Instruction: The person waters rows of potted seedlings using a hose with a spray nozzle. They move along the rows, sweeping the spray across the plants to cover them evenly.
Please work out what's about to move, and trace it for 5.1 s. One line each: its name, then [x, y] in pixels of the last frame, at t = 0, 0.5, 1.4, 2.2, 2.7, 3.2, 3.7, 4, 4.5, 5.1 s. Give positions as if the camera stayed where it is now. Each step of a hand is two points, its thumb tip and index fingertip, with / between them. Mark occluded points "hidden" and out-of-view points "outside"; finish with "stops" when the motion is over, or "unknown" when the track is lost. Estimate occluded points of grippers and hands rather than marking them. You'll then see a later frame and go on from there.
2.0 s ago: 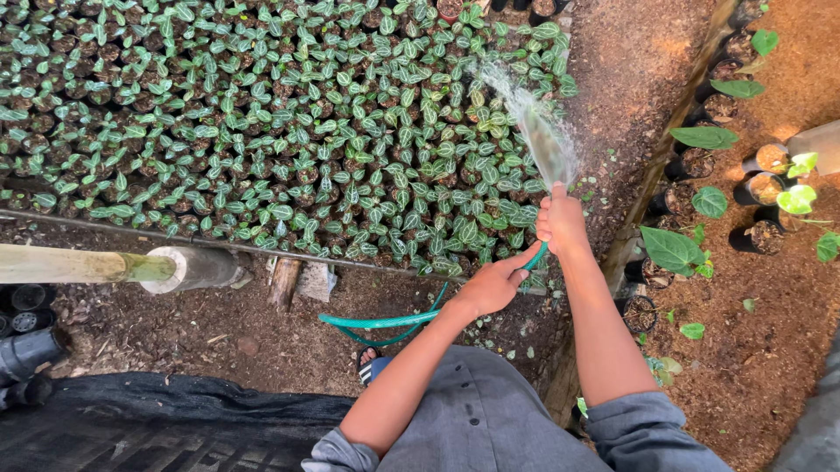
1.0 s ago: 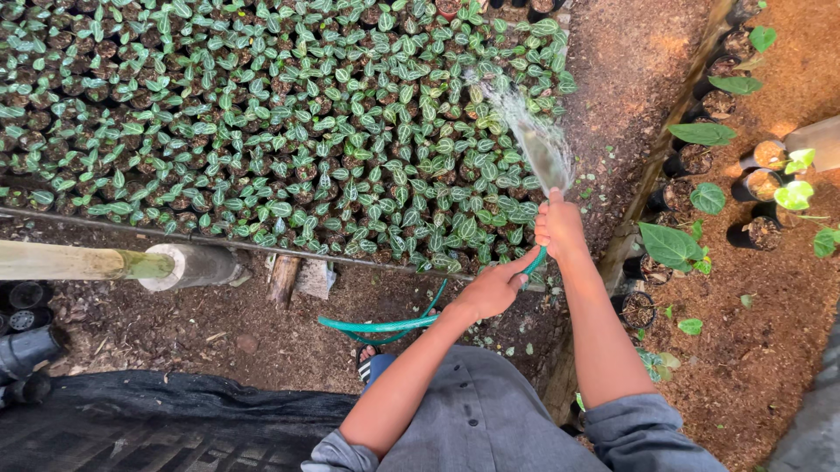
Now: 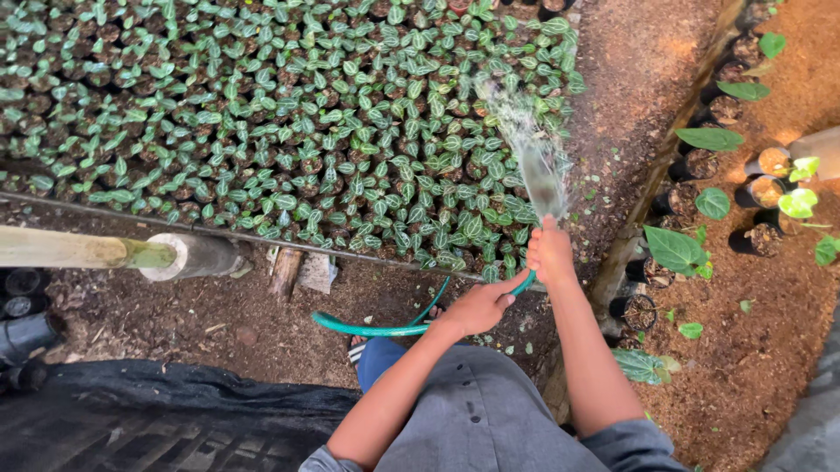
green garden hose: [525, 283] [514, 291] [497, 285] [483, 310] [476, 315] [465, 334] [465, 338] [464, 339] stops
left hand: [510, 300]/[527, 269] [498, 305]/[516, 275] [476, 301]/[496, 271] [461, 325]/[482, 297] [452, 330]/[474, 301] [443, 349]/[465, 321] [442, 352]/[464, 325] [443, 353]/[465, 325] [445, 356]/[466, 328] [443, 360]/[464, 331]
right hand: [549, 212]/[541, 235] [541, 219]/[534, 243] [533, 216]/[522, 237] [522, 240]/[510, 262] [516, 245]/[502, 265] [506, 268]/[493, 287] [504, 270]/[491, 290] [504, 273]/[490, 291] [505, 274]/[491, 293] [502, 279]/[488, 299]

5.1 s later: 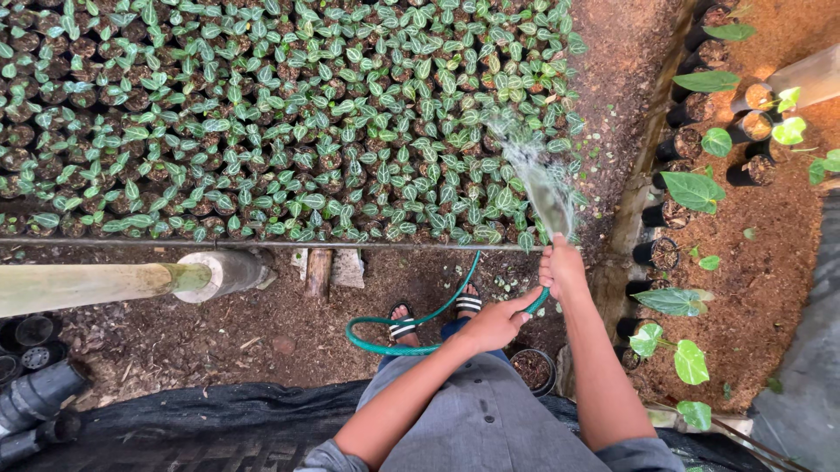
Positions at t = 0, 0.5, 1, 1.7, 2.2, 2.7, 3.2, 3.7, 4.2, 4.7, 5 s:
green garden hose: [538, 302] [534, 309] [534, 314] [535, 321] [533, 326] [532, 327] [533, 330] [529, 352] [525, 355] [522, 363] [521, 373]
left hand: [528, 317]/[543, 286] [523, 325]/[537, 295] [521, 330]/[536, 301] [525, 335]/[540, 305] [520, 342]/[537, 312] [520, 342]/[537, 314] [519, 345]/[537, 316] [517, 367]/[534, 337] [516, 369]/[533, 338] [513, 378]/[531, 348] [512, 392]/[528, 362]
right hand: [560, 233]/[550, 254] [556, 241]/[546, 261] [555, 246]/[546, 266] [557, 254]/[546, 273] [555, 261]/[545, 280] [555, 263]/[545, 282] [557, 267]/[545, 285] [550, 287]/[542, 307] [544, 288]/[536, 309] [540, 297]/[531, 317] [536, 307]/[528, 327]

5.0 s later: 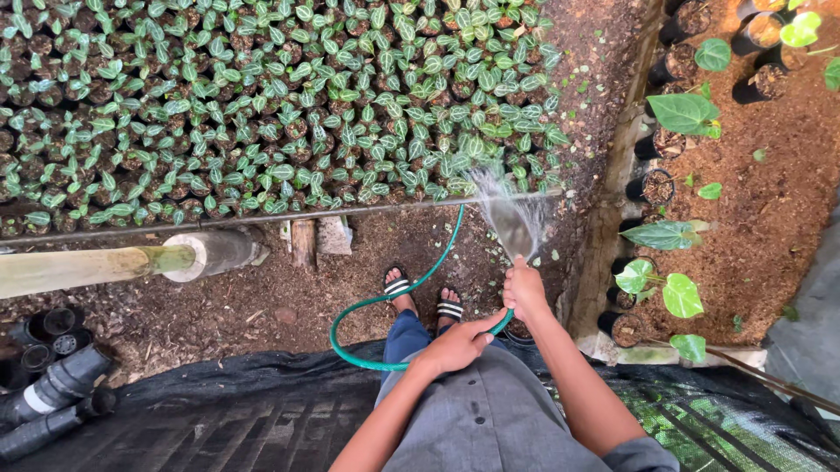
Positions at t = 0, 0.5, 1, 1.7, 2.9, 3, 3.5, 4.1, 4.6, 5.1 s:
green garden hose: [503, 321] [505, 323] [504, 327] [506, 330] [475, 330] [473, 331] [463, 330] [451, 328] [447, 325] [445, 320]
left hand: [490, 340]/[506, 310] [492, 343]/[507, 313] [497, 345]/[514, 315] [501, 346]/[515, 316] [465, 350]/[481, 318] [463, 349]/[478, 318] [452, 346]/[469, 315] [434, 344]/[454, 315] [426, 340]/[449, 312] [424, 336]/[446, 305]
right hand: [520, 254]/[512, 276] [517, 253]/[510, 275] [517, 261]/[510, 281] [518, 265]/[512, 285] [486, 263]/[484, 284] [483, 262]/[481, 284] [478, 264]/[474, 285] [479, 264]/[469, 283] [478, 264]/[467, 281] [477, 258]/[466, 277]

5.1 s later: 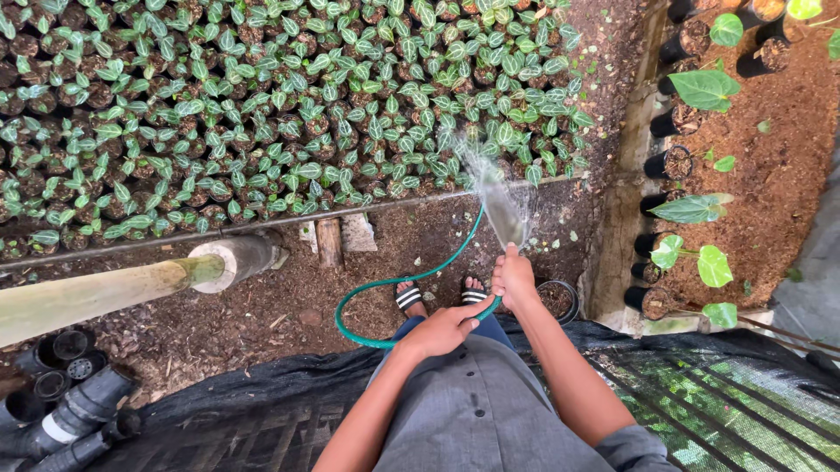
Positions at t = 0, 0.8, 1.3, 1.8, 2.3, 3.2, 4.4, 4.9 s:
green garden hose: [490, 308] [489, 304] [492, 295] [491, 291] [490, 287] [490, 283] [537, 221] [550, 201]
left hand: [476, 325]/[496, 293] [475, 321]/[494, 291] [475, 314]/[495, 283] [475, 308]/[495, 278] [474, 306]/[493, 276] [474, 300]/[493, 269] [538, 235]/[546, 203] [556, 212]/[562, 179]
right hand: [512, 243]/[503, 263] [513, 237]/[503, 257] [514, 224]/[503, 246] [515, 221]/[503, 242] [514, 217]/[502, 238] [513, 210]/[501, 233] [536, 150]/[531, 177] [542, 134]/[539, 160]

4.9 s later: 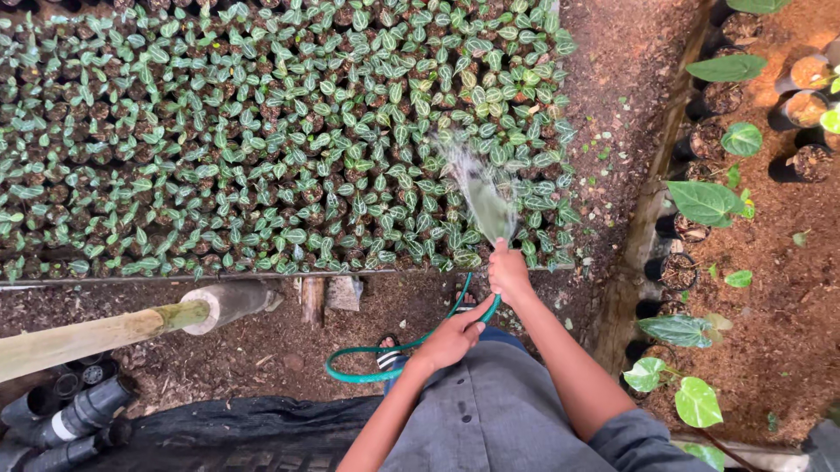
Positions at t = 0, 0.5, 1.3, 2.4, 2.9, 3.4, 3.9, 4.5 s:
green garden hose: [491, 309] [504, 296] [507, 275] [495, 256] [480, 249] [471, 245] [470, 242] [475, 232]
left hand: [482, 329]/[494, 296] [496, 315]/[505, 282] [499, 293]/[507, 260] [483, 273]/[495, 240] [462, 266]/[476, 236] [453, 261]/[463, 227] [450, 259]/[461, 227] [453, 250]/[465, 216]
right hand: [500, 238]/[495, 263] [508, 226]/[504, 250] [511, 203]/[507, 227] [509, 181]/[503, 207] [502, 177]/[492, 200] [496, 169]/[487, 193] [496, 168]/[486, 192] [501, 154]/[492, 179]

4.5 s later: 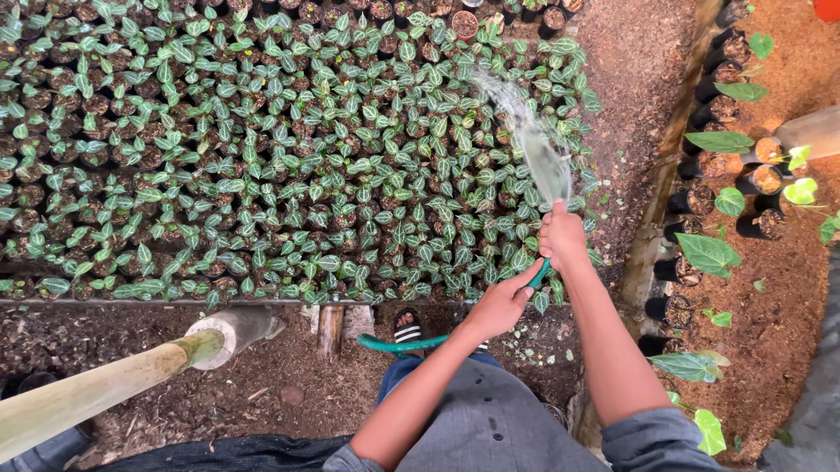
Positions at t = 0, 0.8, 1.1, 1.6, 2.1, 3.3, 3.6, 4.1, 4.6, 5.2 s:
green garden hose: [539, 274] [545, 261] [548, 255] [549, 252] [550, 240] [543, 242] [543, 242] [543, 241] [543, 240] [533, 230]
left hand: [528, 292]/[541, 258] [535, 279]/[547, 244] [538, 272]/[550, 238] [539, 270]/[553, 234] [540, 259]/[552, 223] [536, 260]/[544, 225] [536, 260]/[544, 225] [535, 259]/[545, 223] [535, 258]/[545, 223] [525, 251]/[533, 214]
right hand: [560, 199]/[549, 222] [566, 184]/[554, 209] [571, 177]/[559, 202] [572, 173]/[561, 199] [575, 158]/[563, 185] [559, 160]/[550, 187] [560, 159]/[550, 186] [559, 159]/[551, 186] [558, 157]/[550, 184] [546, 144]/[540, 174]

